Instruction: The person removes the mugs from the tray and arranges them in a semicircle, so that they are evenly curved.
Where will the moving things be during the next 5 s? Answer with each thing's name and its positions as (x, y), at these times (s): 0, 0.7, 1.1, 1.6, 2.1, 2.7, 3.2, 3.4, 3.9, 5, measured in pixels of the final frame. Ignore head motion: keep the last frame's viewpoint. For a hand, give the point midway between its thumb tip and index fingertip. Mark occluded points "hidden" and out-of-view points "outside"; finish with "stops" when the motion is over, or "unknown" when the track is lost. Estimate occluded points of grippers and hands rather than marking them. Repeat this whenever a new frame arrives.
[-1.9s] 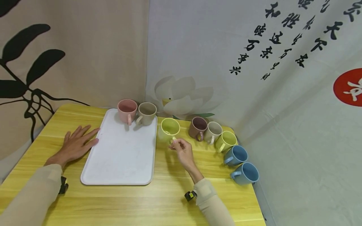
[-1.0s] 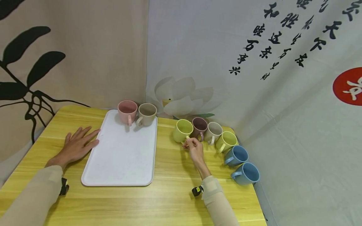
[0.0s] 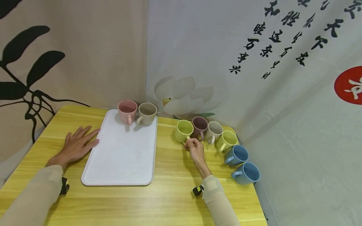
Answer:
right hand: (184, 141) (186, 140) (185, 140) (187, 140) (185, 138) (164, 138) (147, 132) (143, 129) (136, 125) (135, 123)

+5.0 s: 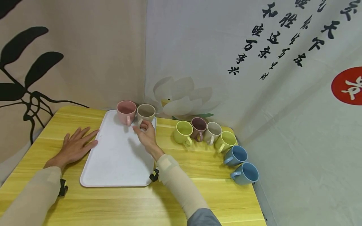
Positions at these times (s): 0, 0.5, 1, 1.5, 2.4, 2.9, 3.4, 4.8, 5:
beige mug: (146, 114) (146, 117) (146, 118) (148, 121) (158, 129) (167, 136) (173, 141) (175, 145) (175, 145)
right hand: (134, 124) (142, 125) (145, 126) (149, 128) (161, 137) (172, 144) (178, 148) (181, 151) (181, 152)

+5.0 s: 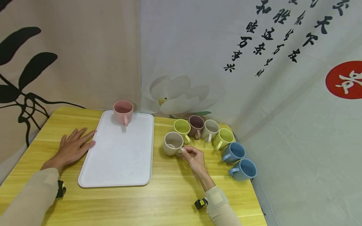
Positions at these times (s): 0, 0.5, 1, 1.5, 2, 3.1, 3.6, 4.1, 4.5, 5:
right hand: (179, 150) (180, 149) (181, 148) (182, 144) (166, 138) (130, 123) (124, 120) (121, 120) (119, 121) (126, 120)

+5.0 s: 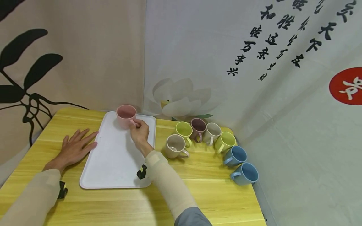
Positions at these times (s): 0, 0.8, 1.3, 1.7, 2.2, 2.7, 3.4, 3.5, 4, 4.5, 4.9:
pink mug: (126, 116) (126, 120) (125, 126) (130, 133) (141, 144) (150, 155) (168, 163) (170, 163) (174, 165) stops
right hand: (128, 121) (130, 125) (130, 131) (136, 138) (148, 150) (159, 160) (177, 167) (179, 167) (182, 168) stops

